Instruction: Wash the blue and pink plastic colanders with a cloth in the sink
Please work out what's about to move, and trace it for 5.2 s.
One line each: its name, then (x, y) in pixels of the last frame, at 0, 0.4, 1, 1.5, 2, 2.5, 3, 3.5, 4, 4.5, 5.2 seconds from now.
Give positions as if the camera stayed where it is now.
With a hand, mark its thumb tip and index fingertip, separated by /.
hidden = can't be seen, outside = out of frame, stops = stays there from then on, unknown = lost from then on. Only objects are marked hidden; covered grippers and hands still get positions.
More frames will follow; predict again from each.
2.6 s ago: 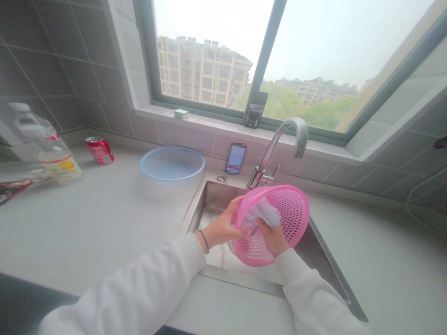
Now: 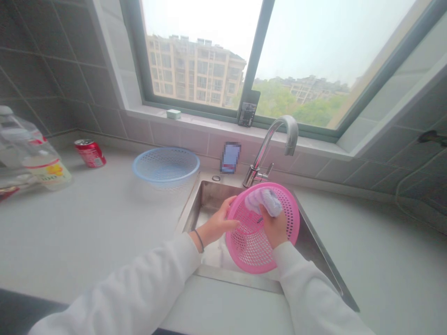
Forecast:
white and lilac cloth: (264, 202) (261, 204) (270, 200) (264, 203) (260, 207) (256, 209) (259, 208) (262, 206) (259, 208) (257, 210) (268, 203)
left hand: (241, 224)/(238, 198) (242, 223)/(239, 198) (241, 223)/(239, 198) (240, 224)/(239, 197) (240, 227)/(240, 197) (240, 225)/(240, 198) (240, 226)/(241, 197) (243, 233)/(241, 196) stops
right hand: (260, 204)/(263, 196) (257, 206)/(259, 197) (265, 202)/(267, 195) (261, 205)/(262, 197) (256, 209)/(255, 200) (253, 210)/(253, 202) unknown

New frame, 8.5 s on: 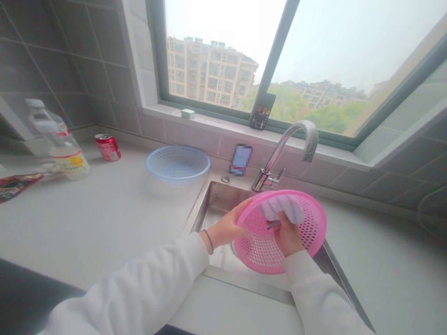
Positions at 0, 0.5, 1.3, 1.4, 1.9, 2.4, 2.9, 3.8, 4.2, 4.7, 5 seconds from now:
white and lilac cloth: (280, 209) (283, 208) (264, 216) (282, 206) (277, 208) (281, 209) (281, 208) (283, 208) (280, 208) (278, 209) (265, 213)

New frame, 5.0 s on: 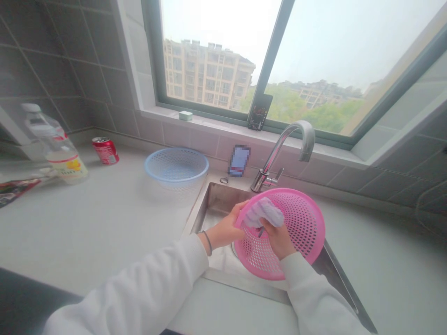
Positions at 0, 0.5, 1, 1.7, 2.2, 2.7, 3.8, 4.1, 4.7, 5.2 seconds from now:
white and lilac cloth: (264, 213) (266, 214) (266, 213) (286, 210) (256, 223) (274, 209) (257, 215) (279, 206) (268, 210) (270, 209)
left hand: (245, 236)/(251, 203) (245, 236)/(251, 202) (248, 240)/(252, 206) (254, 245)/(254, 207) (245, 214)/(248, 203) unknown
right hand: (262, 215)/(265, 209) (267, 214)/(270, 209) (262, 216)/(264, 210) (280, 209)/(278, 209) (253, 227)/(251, 217) (269, 211)/(270, 204) (256, 216)/(258, 208) (274, 208)/(271, 203) (265, 211)/(264, 206) (266, 211)/(265, 204)

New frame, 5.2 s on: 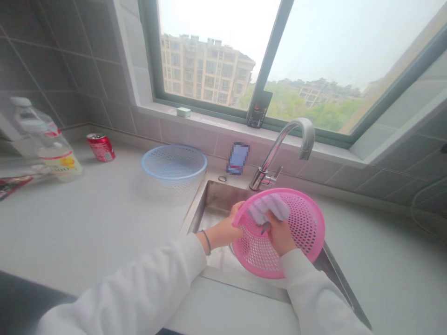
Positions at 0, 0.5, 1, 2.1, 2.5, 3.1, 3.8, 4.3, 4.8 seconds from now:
white and lilac cloth: (269, 207) (268, 209) (269, 207) (253, 221) (271, 206) (259, 214) (268, 211) stops
right hand: (265, 210)/(264, 203) (263, 212)/(263, 205) (264, 211)/(264, 203) (251, 223)/(251, 212) (267, 209)/(267, 202) (256, 215)/(258, 205) (264, 210)/(264, 203) stops

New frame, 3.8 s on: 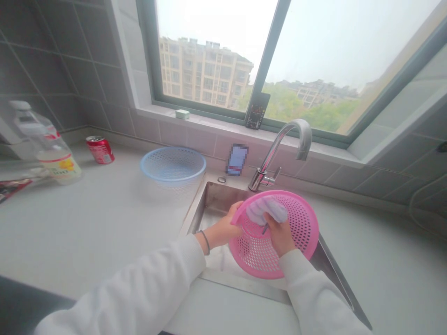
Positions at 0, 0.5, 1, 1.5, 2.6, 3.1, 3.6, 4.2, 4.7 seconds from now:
white and lilac cloth: (267, 211) (268, 211) (266, 213) (268, 210) (273, 206) (274, 206) (265, 211) (250, 223) (253, 219)
right hand: (263, 211)/(264, 203) (264, 212)/(265, 203) (262, 214)/(262, 205) (264, 210)/(264, 203) (267, 208)/(266, 201) (268, 208)/(266, 201) (261, 213)/(262, 204) (249, 224)/(249, 214) (251, 220)/(251, 210)

